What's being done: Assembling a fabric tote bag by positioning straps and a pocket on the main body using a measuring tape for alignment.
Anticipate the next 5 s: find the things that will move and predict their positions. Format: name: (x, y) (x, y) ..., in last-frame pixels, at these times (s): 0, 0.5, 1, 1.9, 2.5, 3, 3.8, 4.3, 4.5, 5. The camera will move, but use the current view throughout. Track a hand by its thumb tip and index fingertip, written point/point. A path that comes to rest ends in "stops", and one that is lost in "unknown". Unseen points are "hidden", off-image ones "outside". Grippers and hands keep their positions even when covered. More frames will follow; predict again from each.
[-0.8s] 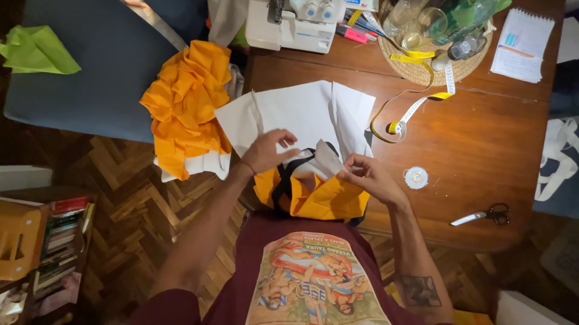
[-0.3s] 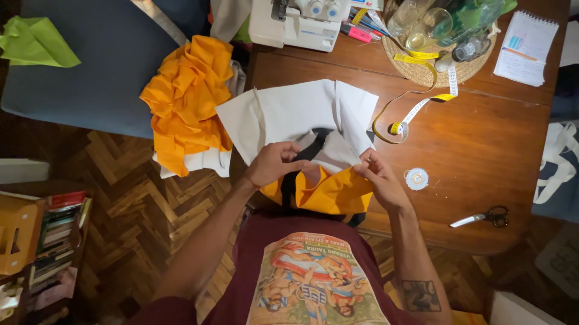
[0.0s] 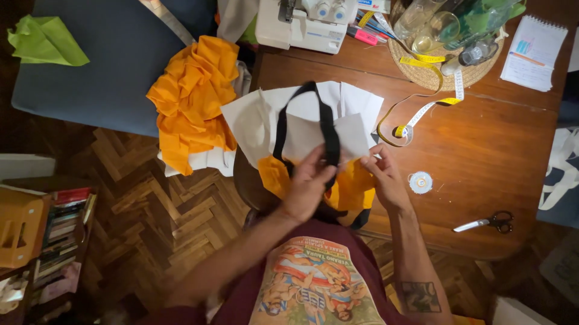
orange tote bag with black straps and white pocket: (318, 179) (335, 174) (325, 171) (326, 171) (321, 168) stops
left hand: (338, 167)/(336, 142) (314, 150)/(310, 134) (289, 160)/(279, 164) (306, 143)/(302, 142) (309, 137)/(300, 138) (317, 141)/(322, 133) (322, 145)/(318, 143) (321, 137)/(317, 138) (314, 139)/(315, 140) (319, 139)/(316, 139)
right hand: (363, 159)/(366, 158) (364, 147)/(370, 145) (372, 137)/(375, 141) (355, 151)/(356, 152) (367, 147)/(376, 141) (348, 148)/(353, 133) (367, 153)/(371, 153) (358, 151)/(363, 143) (351, 155)/(360, 145) (358, 144)/(369, 138)

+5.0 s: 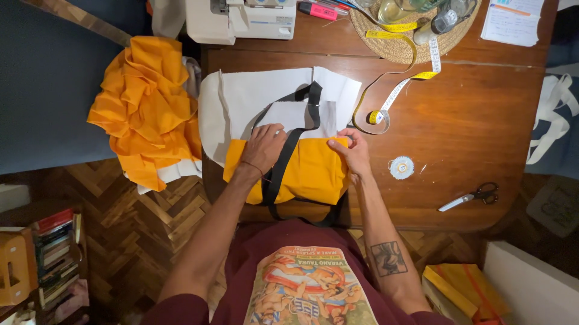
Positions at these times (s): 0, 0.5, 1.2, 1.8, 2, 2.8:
left hand: (285, 140)/(282, 140) (293, 138)/(284, 139) (297, 134)/(300, 120) (322, 144)/(316, 135) (336, 151)/(334, 149) (330, 154)/(332, 119)
right hand: (326, 143)/(338, 133) (332, 143)/(340, 137) (338, 141)/(344, 139) stops

